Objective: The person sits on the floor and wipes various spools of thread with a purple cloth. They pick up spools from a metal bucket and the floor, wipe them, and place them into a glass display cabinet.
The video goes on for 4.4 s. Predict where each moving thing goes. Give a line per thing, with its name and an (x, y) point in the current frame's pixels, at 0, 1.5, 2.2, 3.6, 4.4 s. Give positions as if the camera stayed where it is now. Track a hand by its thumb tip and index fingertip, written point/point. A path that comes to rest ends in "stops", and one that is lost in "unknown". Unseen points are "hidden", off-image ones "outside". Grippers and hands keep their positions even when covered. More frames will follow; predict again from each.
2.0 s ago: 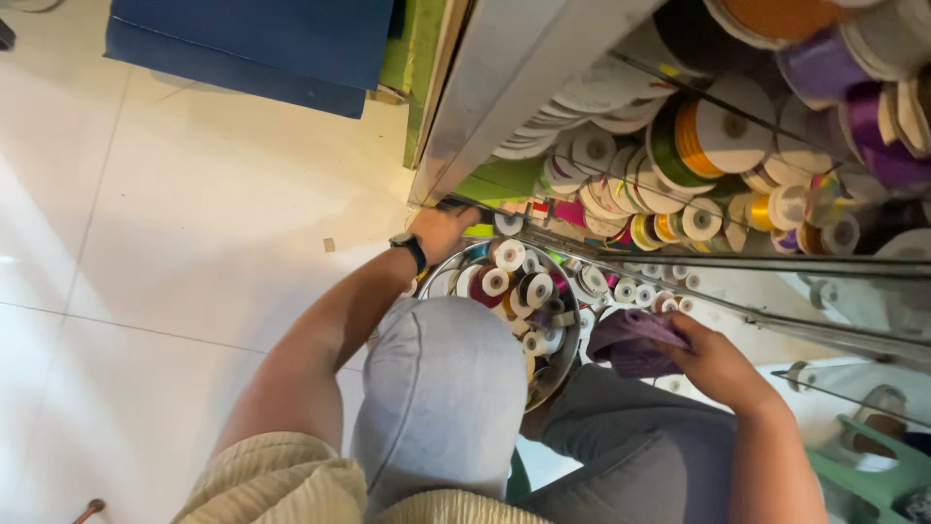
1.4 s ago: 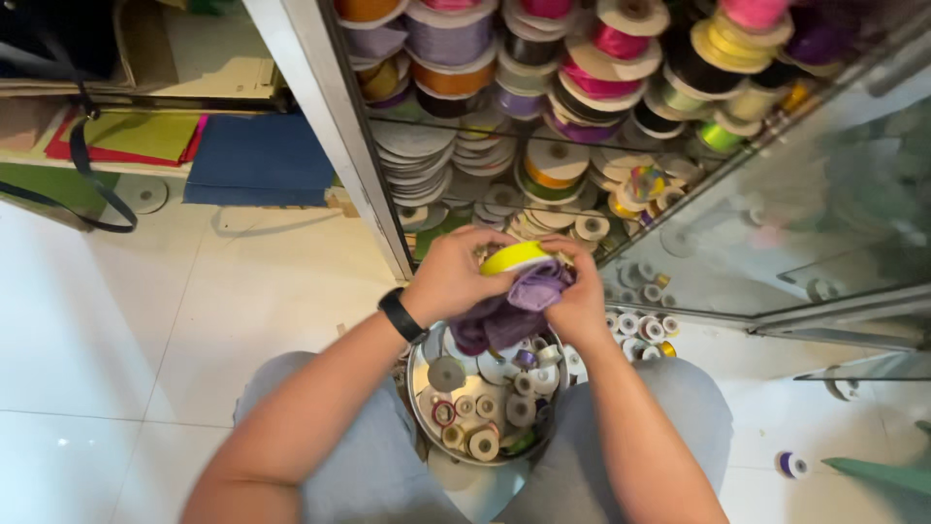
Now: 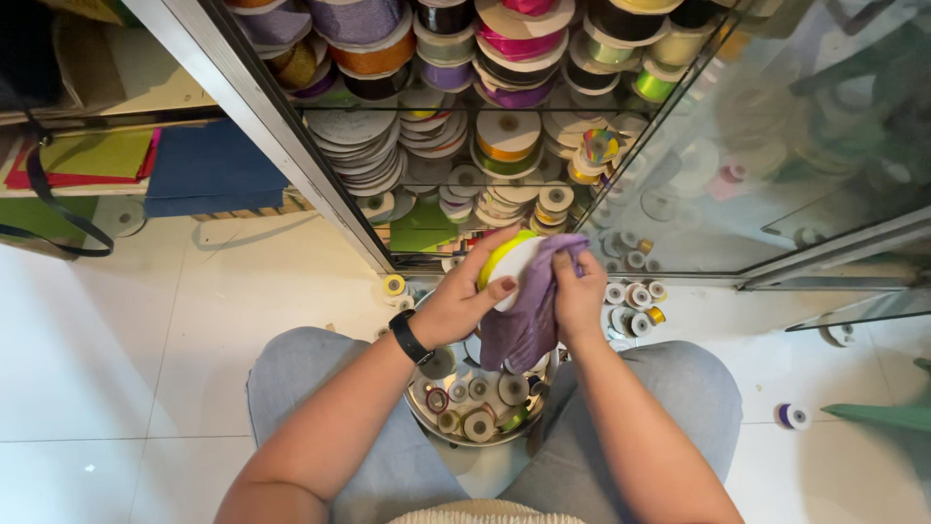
purple cloth: (529, 309) (523, 346) (537, 353) (501, 351) (489, 352)
neon yellow ribbon spool: (509, 266) (522, 130) (526, 132) (518, 132) (518, 132)
left hand: (516, 280)/(517, 229) (552, 156)/(503, 144) (519, 169)/(500, 134) (408, 309)/(398, 312) (407, 271)/(379, 299)
right hand: (547, 248)/(548, 258) (512, 335)/(479, 312) (512, 337)/(495, 309) (534, 356)/(518, 354) (525, 360)/(510, 357)

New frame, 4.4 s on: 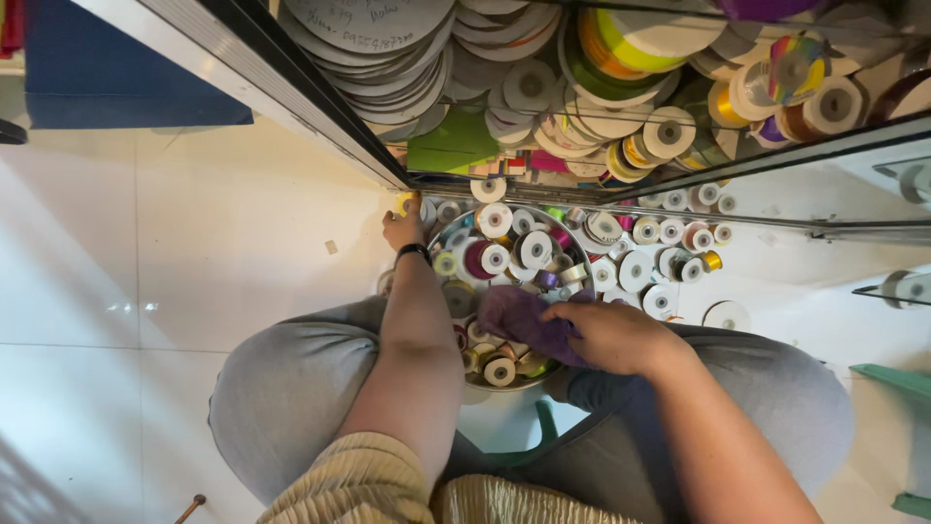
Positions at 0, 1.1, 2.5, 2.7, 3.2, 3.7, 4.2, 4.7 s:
purple cloth: (527, 322) (599, 308) (576, 306) (589, 313) (577, 300) (569, 319) (579, 309) (576, 308)
purple ribbon spool: (407, 204) (458, 211) (602, 239) (608, 250) (626, 228) (590, 243) (631, 175) hidden
maroon ribbon spool: (487, 261) (487, 261) hidden hidden hidden hidden (479, 260) (607, 143)
left hand: (421, 188)/(385, 215) (475, 241)/(446, 211) (591, 273)/(603, 219) (584, 275)/(626, 243) (570, 246)/(609, 196) (595, 287)/(615, 222) (608, 220)/(660, 187) (690, 267)/(738, 251)
right hand: (573, 342)/(551, 328) (626, 321)/(600, 298) (617, 246)/(632, 212) (722, 229)/(663, 183) (625, 253)/(652, 197) (639, 250)/(613, 212) (562, 309)/(540, 304) (718, 212)/(642, 184)

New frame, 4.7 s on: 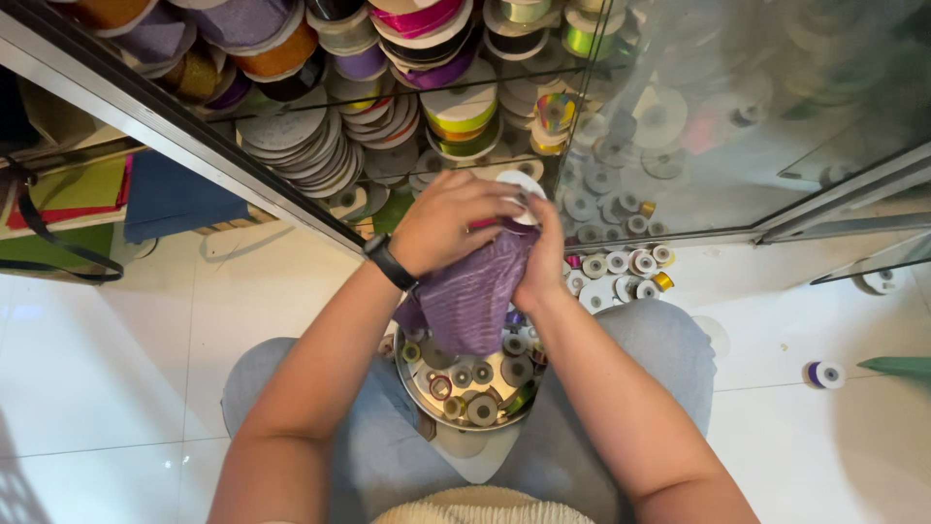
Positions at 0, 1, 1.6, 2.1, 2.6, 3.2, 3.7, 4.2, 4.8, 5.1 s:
purple cloth: (473, 295) (490, 272) (482, 276) (486, 273) (496, 282) (503, 274) (493, 258) (555, 203) (558, 223) (538, 247)
maroon ribbon spool: (518, 198) (521, 201) (525, 185) (517, 186) (512, 134) hidden hidden hidden hidden hidden
orange ribbon spool: hidden (444, 312) (444, 312) (444, 312) (444, 312) (444, 312) (444, 312) (451, 303) (462, 291) (468, 284)
left hand: (508, 232)/(522, 211) (517, 125)/(510, 124) outside (369, 34)/(379, 14) (502, 142)/(496, 124) (558, 83)/(550, 78) (480, 244)/(492, 238) (481, 315)/(487, 308) (479, 316)/(475, 288) (464, 307)/(464, 278)
right hand: (540, 204)/(496, 201) (529, 209)/(514, 214) (521, 201)/(503, 206) (508, 205)/(502, 210) (499, 206)/(506, 200) (513, 233)/(527, 196) (518, 227)/(510, 210) (598, 184)/(631, 186) (580, 179)/(575, 167) (565, 192)/(548, 173)

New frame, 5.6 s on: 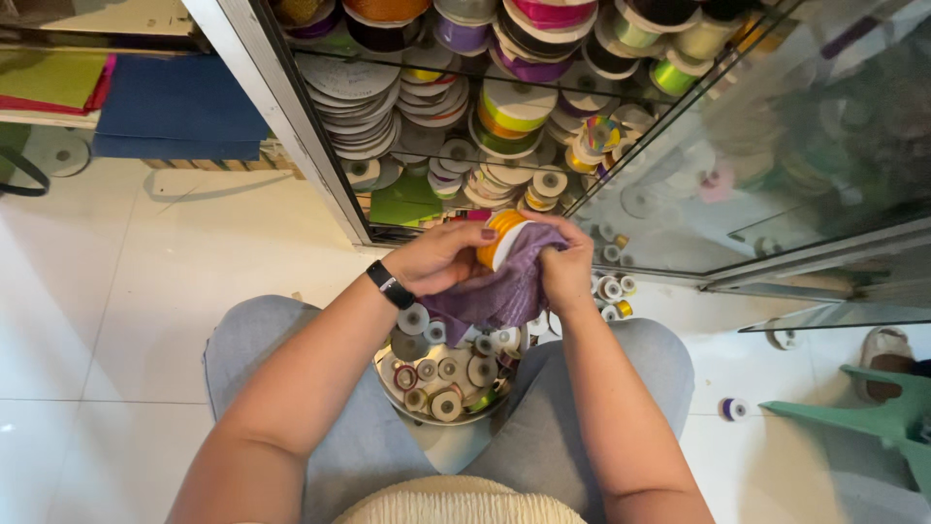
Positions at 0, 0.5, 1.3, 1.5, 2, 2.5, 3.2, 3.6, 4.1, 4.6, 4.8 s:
purple cloth: (502, 288) (508, 287) (503, 291) (507, 284) (509, 301) (499, 304) (510, 340) (498, 313) (533, 263) (538, 279) (510, 284)
orange ribbon spool: (502, 239) (503, 245) (516, 226) (514, 231) (512, 232) (487, 234) (404, 193) (363, 174) stops
yellow and white ribbon spool: (413, 319) (413, 319) (413, 319) (413, 319) (413, 319) (413, 319) (413, 319) (413, 319) (445, 281) (485, 232) (498, 236)
left hand: (499, 242)/(513, 244) (508, 244)/(520, 248) (505, 254)/(529, 203) (504, 267)/(531, 206) (503, 265)/(528, 219) (472, 255)/(501, 240) (394, 182)/(404, 167) (437, 239)/(441, 229) (441, 297)/(434, 294) (491, 259)/(488, 231) (501, 260)/(500, 219)
right hand: (525, 247)/(525, 217) (524, 237)/(518, 217) (517, 244)/(534, 205) (537, 229)/(527, 226) (498, 273)/(523, 201) (494, 265)/(509, 209) (492, 321)/(492, 309) (537, 297)/(516, 306) (560, 245)/(600, 249) (551, 242)/(573, 211) (503, 250)/(519, 213)

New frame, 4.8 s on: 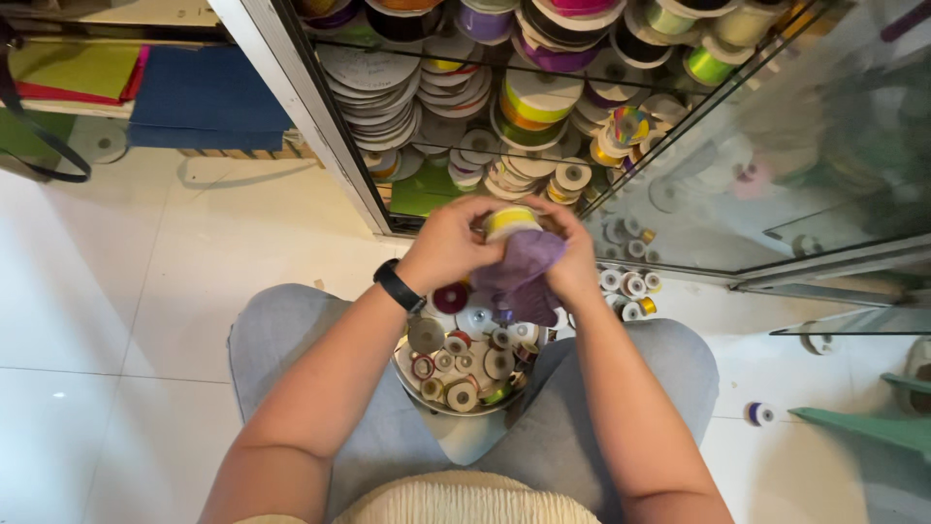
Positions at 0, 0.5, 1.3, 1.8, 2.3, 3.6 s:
yellow and white ribbon spool: (512, 227) (510, 208) (521, 219) (533, 207) (533, 226) hidden
left hand: (515, 252)/(516, 210) (523, 232)/(515, 193) (514, 229)/(543, 222) (519, 238)/(522, 186) (518, 249)/(533, 206) (392, 148)/(398, 147)
right hand: (518, 241)/(536, 204) (556, 229)/(546, 210) (538, 240)/(538, 195) (545, 233)/(572, 201) (532, 246)/(556, 215) (514, 247)/(520, 229)

